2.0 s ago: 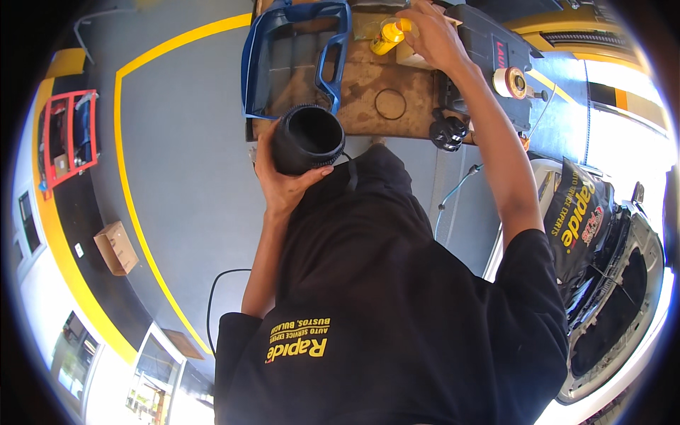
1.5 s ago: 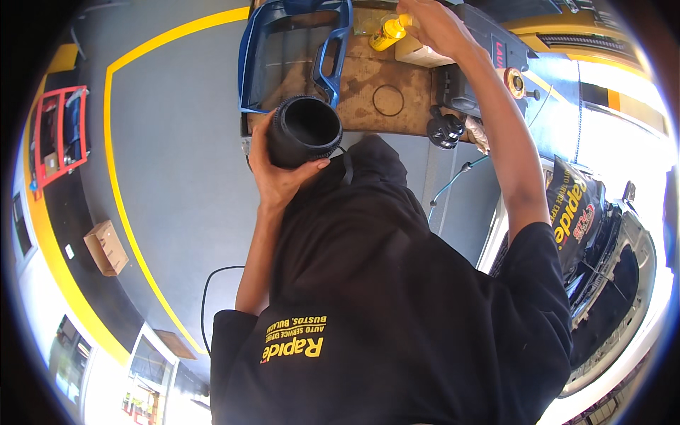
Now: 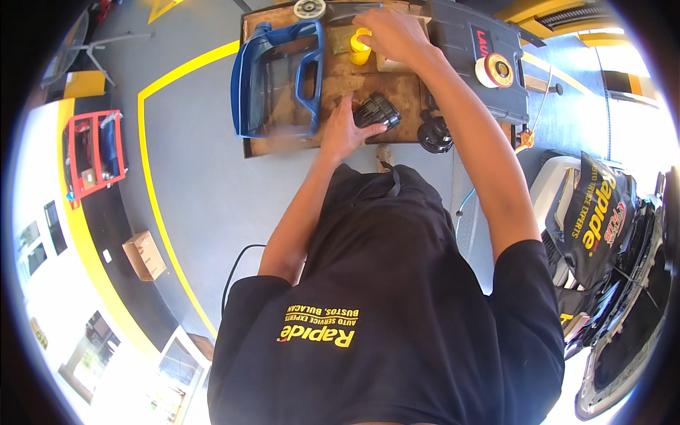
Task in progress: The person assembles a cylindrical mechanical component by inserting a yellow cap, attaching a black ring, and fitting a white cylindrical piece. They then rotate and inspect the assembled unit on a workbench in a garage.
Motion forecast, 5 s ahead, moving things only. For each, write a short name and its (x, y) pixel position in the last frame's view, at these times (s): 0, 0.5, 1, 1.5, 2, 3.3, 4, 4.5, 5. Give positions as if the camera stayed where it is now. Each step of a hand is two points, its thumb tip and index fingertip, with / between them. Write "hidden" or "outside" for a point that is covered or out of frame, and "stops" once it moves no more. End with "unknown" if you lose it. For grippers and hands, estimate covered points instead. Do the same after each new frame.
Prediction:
crumpled beige rag: (466, 130) (466, 130) (466, 130) (475, 129) (484, 128) (307, 226) (319, 227) (328, 236) (327, 203)
left hand: (385, 129)/(352, 95) (370, 54)/(354, 33) (375, 56)/(360, 35) (373, 59)/(358, 35) (370, 50)/(341, 29) (302, 225)/(319, 204) (316, 239)/(338, 223) (324, 257)/(342, 229) (295, 196)/(326, 175)
right hand: (363, 36)/(358, 22) (369, 42)/(363, 29) (382, 46)/(387, 30) (365, 38)/(373, 35) (479, 125)/(485, 120) (322, 240)/(311, 224) (316, 227)/(324, 218) (341, 221)/(342, 211) (388, 253)/(347, 234)

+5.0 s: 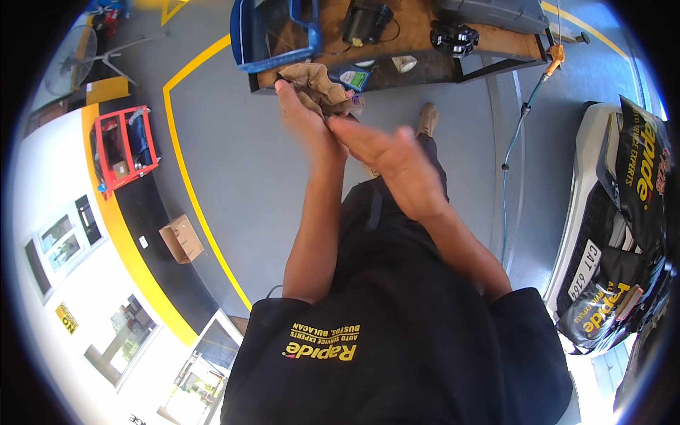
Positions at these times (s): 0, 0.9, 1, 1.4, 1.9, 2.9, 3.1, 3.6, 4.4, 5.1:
black cylindrical filter housing: (365, 21) (365, 21) (365, 20) (365, 15) (356, 8) hidden hidden hidden hidden hidden
crumpled beige rag: (320, 90) (550, 37) (556, 42) (500, 41) (511, 43) stops
left hand: (281, 86)/(319, 68) (527, 26)/(524, 18) outside (386, 27)/(329, 3) (382, 22)/outside unknown
right hand: (400, 130)/(344, 117) (549, 21)/(546, 29) (544, 28)/(549, 37) (497, 52)/(500, 35) outside unknown

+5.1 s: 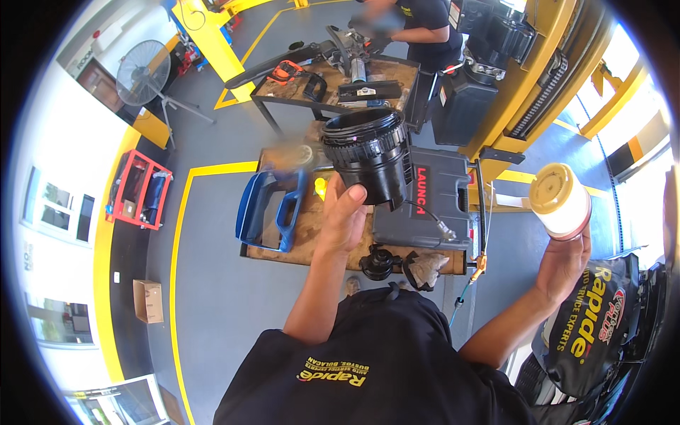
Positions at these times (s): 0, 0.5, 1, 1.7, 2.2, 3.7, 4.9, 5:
black cylindrical filter housing: (369, 156) (393, 196) (407, 212) (393, 220) (382, 217) (367, 217) (285, 236) (276, 240)
white filter cartridge with orange rim: (561, 201) (539, 191) (495, 165) (441, 188) (440, 191) (405, 199) (303, 192) (292, 196)
left hand: (358, 189)/(367, 152) (385, 235)/(381, 174) (384, 242)/(389, 187) (375, 242)/(386, 194) (371, 245)/(374, 189) (359, 249)/(359, 193) (245, 244)/(277, 213) (245, 251)/(279, 218)
right hand: (577, 233)/(576, 202) (559, 218)/(559, 188) (519, 192)/(523, 147) (468, 204)/(454, 165) (476, 211)/(449, 170) (407, 211)/(396, 179) (379, 271)/(381, 247) (379, 271)/(379, 247)

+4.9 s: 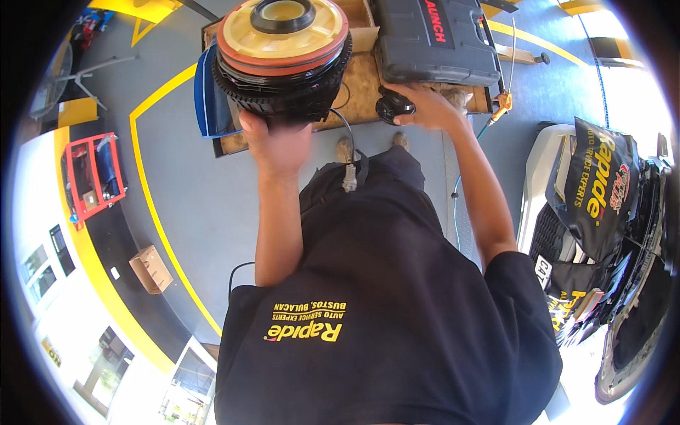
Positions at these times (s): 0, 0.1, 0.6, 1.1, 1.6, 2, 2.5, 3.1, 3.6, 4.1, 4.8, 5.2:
black cylindrical filter housing: (282, 85) (267, 98) (261, 103) (339, 88) (362, 83) (347, 89) (345, 89) (387, 112) (424, 180) (421, 221) (411, 240) (401, 240)
white filter cartridge with orange rim: (283, 30) (266, 42) (258, 51) (377, 48) (427, 57) hidden hidden hidden hidden hidden hidden hidden
black filter head with ports: (395, 104) (394, 107) (452, 68) (523, 58) hidden hidden (269, 3) (482, 109) (468, 192) (448, 230) (426, 249) (411, 251)
left hand: (221, 121)/(255, 60) (224, 134)/(259, 69) (217, 134)/(245, 74) (305, 126)/(328, 55) (347, 130)/(350, 38) (333, 136)/(349, 34) (334, 121)/(350, 40) (380, 120)/(372, 80) (408, 153)/(417, 152) (418, 197)/(419, 192) (414, 220)/(409, 223) (409, 249)/(394, 217)
right hand: (397, 116)/(392, 87) (398, 115)/(390, 88) (477, 67)/(443, 44) (543, 73)/(506, 21) (566, 110)/outside (523, 118)/outside (508, 131)/outside (501, 61)/(465, 42) (464, 167)/(452, 164) (445, 216)/(442, 208) (430, 237)/(422, 234) (417, 239)/(410, 237)

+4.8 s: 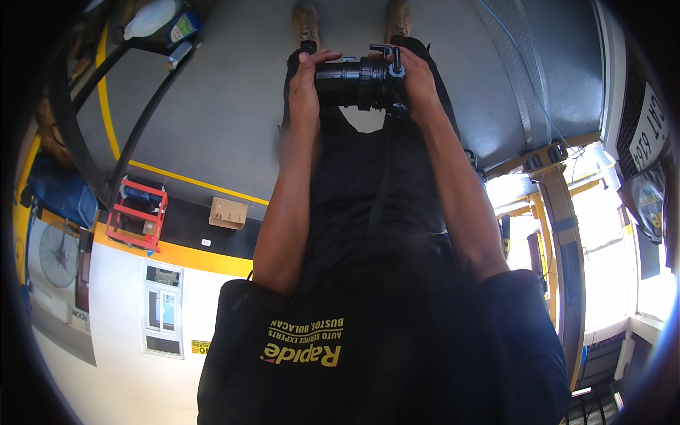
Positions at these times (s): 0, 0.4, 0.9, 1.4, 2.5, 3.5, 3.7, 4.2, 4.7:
black cylindrical filter housing: (345, 84) (340, 86) (341, 94) (339, 96) (343, 99) (342, 111) stops
black filter head with ports: (392, 82) (382, 88) (373, 94) (370, 97) (368, 100) (371, 109) (370, 107) (370, 104) (369, 100)
left hand: (311, 55)/(333, 50) (362, 95)/(309, 55) (355, 97)/(328, 72) (349, 91)/(331, 78) (326, 83)/(329, 87) (328, 92)/(333, 100) (326, 90)/(331, 97) (322, 91)/(334, 98) (319, 90)/(329, 96)
right hand: (393, 53)/(377, 52) (382, 63)/(373, 61) (374, 73)/(365, 71) (371, 77)/(359, 78) (362, 76)/(355, 77) (369, 77)/(368, 95) (374, 73)/(366, 92) (364, 71)/(362, 87) (361, 67)/(361, 86)

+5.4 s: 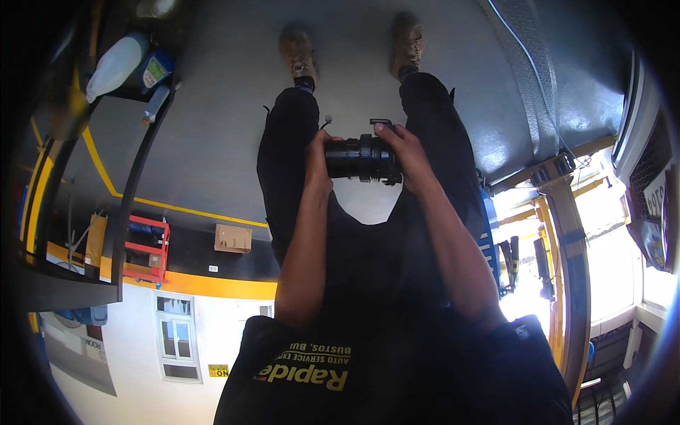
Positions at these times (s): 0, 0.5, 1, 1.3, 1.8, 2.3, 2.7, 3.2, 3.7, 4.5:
black cylindrical filter housing: (351, 158) (358, 295) outside hidden hidden (360, 201) (357, 183) stops
black filter head with ports: (387, 156) (473, 286) hidden hidden hidden (418, 181) (389, 175) (384, 185) (385, 182) (396, 183)
left hand: (327, 132)/(340, 138) (303, 326)/(320, 253) unknown
right hand: (380, 121)/(380, 136) (491, 300)/(437, 194) unknown

